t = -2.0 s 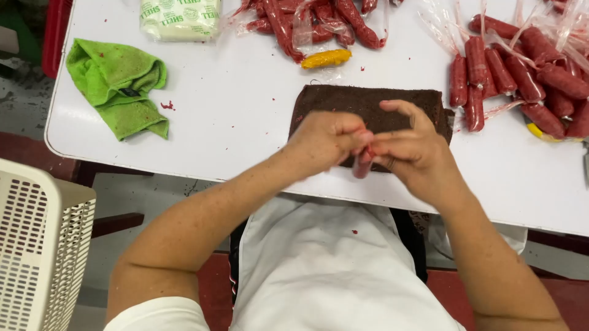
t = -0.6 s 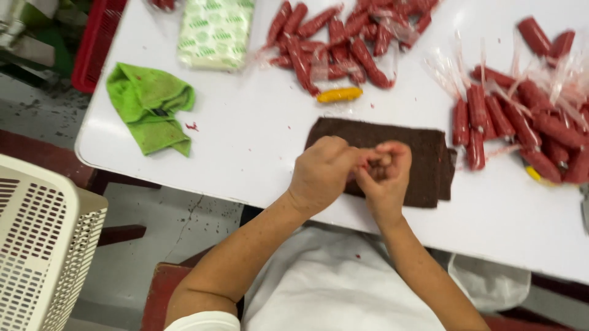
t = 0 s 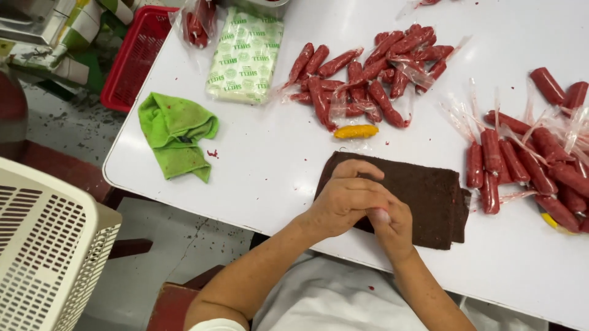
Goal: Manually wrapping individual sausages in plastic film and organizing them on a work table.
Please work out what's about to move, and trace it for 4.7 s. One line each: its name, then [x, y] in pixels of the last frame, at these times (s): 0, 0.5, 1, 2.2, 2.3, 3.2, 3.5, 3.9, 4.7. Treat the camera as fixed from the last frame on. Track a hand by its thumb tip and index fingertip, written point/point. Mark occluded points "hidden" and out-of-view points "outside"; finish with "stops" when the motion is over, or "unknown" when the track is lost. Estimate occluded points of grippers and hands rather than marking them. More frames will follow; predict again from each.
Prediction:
red sausage in plastic film: [378, 216] [444, 196] [504, 125] stops
red sausage in plastic film: [356, 81] [356, 64] [390, 81] [409, 244] [403, 248] [388, 236] [386, 316] [364, 244] [394, 234]
left hand: [383, 212]/[393, 208] [386, 84]/[390, 90] [384, 99]/[393, 81] [471, 208]/[462, 217] [479, 210]/[470, 224] [366, 268]/[371, 286] [380, 300]/[366, 294] [389, 251]/[388, 271] [408, 271]/[403, 229]
right hand: [373, 206]/[360, 203] [444, 153]/[428, 165] [401, 179]/[391, 166] [410, 232]/[396, 231] [413, 233]/[400, 228] [359, 270]/[356, 263] [402, 323]/[388, 327] [395, 245]/[392, 243] [400, 244]/[398, 239]

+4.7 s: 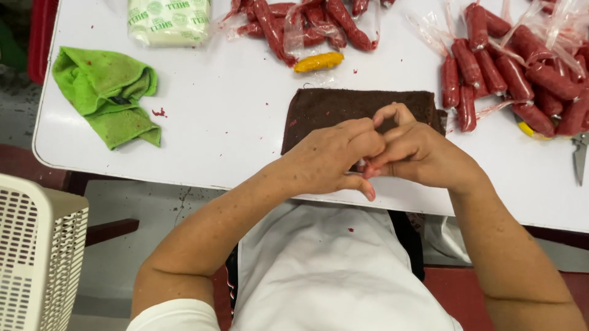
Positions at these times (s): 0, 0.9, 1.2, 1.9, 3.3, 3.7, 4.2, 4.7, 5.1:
yellow plastic-wrapped tool: [318, 62] [318, 62] [318, 62] [318, 62] [318, 62] [318, 62] [318, 62] [330, 68] [360, 131]
red sausage in plastic film: [362, 165] [378, 144] [408, 125] [488, 74] stops
red sausage in plastic film: outside outside outside [362, 143] [326, 186] [317, 215] [345, 166] [369, 132] [372, 131]
red sausage in plastic film: outside outside outside [243, 52] stops
left hand: [378, 200]/[370, 158] [334, 45]/[335, 43] outside [336, 109]/[305, 129] [304, 234]/[304, 246] [324, 199]/[332, 210] [356, 142]/[351, 154] [317, 74]/[318, 66] [346, 143]/[360, 126]
right hand: [370, 175]/[368, 171] [363, 112]/[356, 123] [506, 42]/outside [374, 140]/[377, 160] [315, 232]/[308, 233] [350, 205]/[348, 204] [356, 181]/[355, 179] [391, 130]/[391, 114] [384, 128]/[388, 114]

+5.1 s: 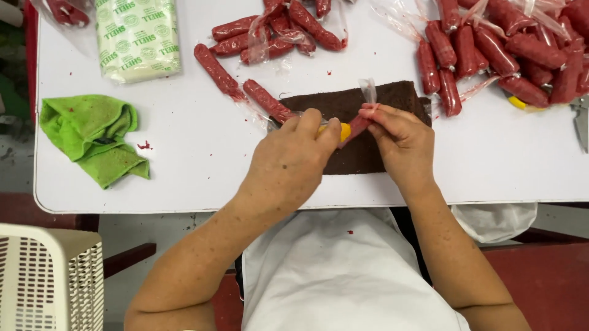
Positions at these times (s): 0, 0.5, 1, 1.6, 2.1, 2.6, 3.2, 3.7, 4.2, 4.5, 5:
yellow plastic-wrapped tool: [335, 131] [351, 140] [364, 147] [381, 131] [379, 127] [386, 123] [320, 107] stops
red sausage in plastic film: [355, 127] [358, 120] [400, 124] [406, 122] [407, 121] [410, 121] [383, 156] [387, 145] [419, 132] hidden hidden
red sausage in plastic film: [267, 100] [267, 100] [267, 100] [267, 100] [267, 100] [267, 100] [267, 100] [267, 100] [267, 100] [257, 92] [339, 146]
left hand: [322, 146]/[333, 126] [339, 145]/[345, 128] [352, 158]/[361, 143] [379, 135]/[383, 126] [378, 134]/[383, 119] [391, 132]/[393, 118] [395, 162]/[385, 142] [390, 149]/[390, 138] [342, 114]/[359, 91] [322, 134]/[316, 134] [347, 61]/[360, 82]
right hand: [362, 123]/[363, 109] [364, 122]/[358, 112] [425, 126]/[430, 110] [425, 122]/[429, 110] [427, 122]/[429, 111] [424, 124]/[428, 114] [387, 158]/[380, 151] [379, 143]/[391, 122] [406, 104]/[391, 117] [417, 104]/[415, 67] [345, 132]/[332, 143]

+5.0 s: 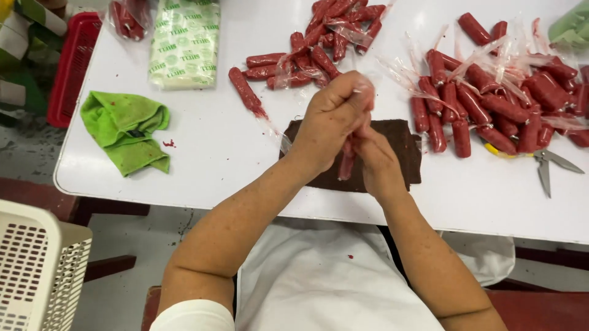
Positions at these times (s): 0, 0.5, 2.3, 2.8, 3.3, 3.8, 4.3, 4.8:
red sausage in plastic film: [347, 160] [364, 139] [230, 162] [239, 102] [295, 164] [317, 186] [336, 158] [354, 176]
left hand: [366, 87]/[374, 103] [367, 153]/[354, 123] [224, 153]/[240, 157] [205, 99]/[208, 89] [277, 152]/[285, 160] [306, 225]/[309, 227] [350, 179]/[342, 190] [358, 188]/[348, 169]
right hand: [354, 147]/[343, 155] [373, 136]/[364, 116] outside [205, 80]/[199, 94] [308, 162]/[303, 173] [319, 215]/[315, 222] [349, 174]/[346, 176] [353, 180]/[347, 180]

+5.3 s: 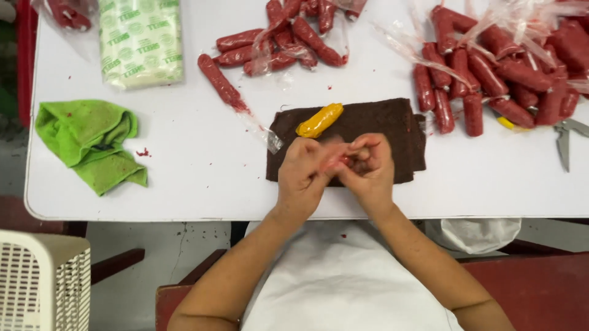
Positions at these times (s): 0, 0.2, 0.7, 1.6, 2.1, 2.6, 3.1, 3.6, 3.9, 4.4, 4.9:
yellow plastic-wrapped tool: [319, 120] [319, 120] [319, 120] [319, 120] [319, 120] [319, 120] [319, 120] [319, 120] [326, 122] [353, 152] [268, 158]
red sausage in plastic film: [219, 81] [219, 81] [209, 68] [323, 172] [317, 204] [330, 226] [323, 158] [358, 171] [368, 149] [367, 141] [361, 166]
left hand: [339, 166]/[328, 134] [355, 170]/[361, 162] [235, 108]/[258, 75] [307, 115]/[315, 148] [274, 226]/[302, 209] [318, 262]/[322, 261] [345, 182]/[349, 194] [357, 166]/[349, 178] [326, 138]/[333, 122] [350, 170]/[355, 150] [376, 183]/[358, 158]
right hand: [333, 164]/[355, 144] [341, 169]/[334, 166] [462, 58]/[447, 63] [318, 174]/[308, 184] [331, 194]/[325, 190] [337, 260]/[328, 269] [340, 166]/[340, 165] [375, 173]/[362, 176] [379, 133]/[374, 130] [373, 140]/[369, 139] [362, 167]/[355, 163]

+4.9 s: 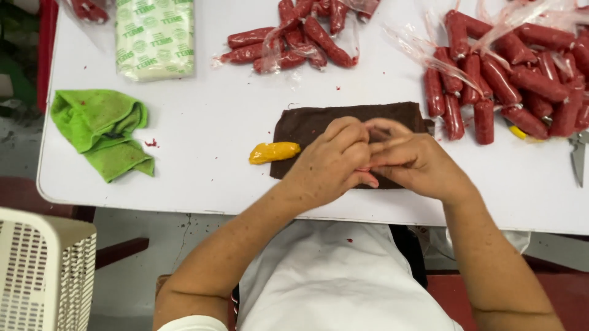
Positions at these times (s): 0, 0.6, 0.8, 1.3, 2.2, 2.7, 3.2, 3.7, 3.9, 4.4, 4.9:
red sausage in plastic film: [367, 168] [356, 152] [364, 164] [370, 178] hidden hidden hidden hidden hidden hidden hidden
red sausage in plastic film: hidden [287, 3] [287, 3] [287, 3] [335, 137] [353, 173] [332, 197] [320, 196] [334, 158] [351, 193] [369, 172]
left hand: [380, 185]/[363, 158] [354, 166]/[366, 122] [362, 164]/[376, 155] [319, 107]/[333, 113] [361, 50]/[364, 63] [373, 151]/[376, 163] [316, 246]/[322, 252] [349, 199]/[354, 209] [351, 180]/[350, 194] [364, 217]/[352, 185] [368, 175]/[366, 162]
right hand: [368, 168]/[361, 164] [360, 156]/[355, 149] [355, 161]/[348, 157] [366, 147]/[359, 158] [353, 123]/[343, 138] [361, 169]/[346, 176] [329, 236]/[318, 236] [349, 184]/[347, 178] [350, 173]/[349, 171] [357, 197]/[351, 196] [355, 172]/[376, 151]

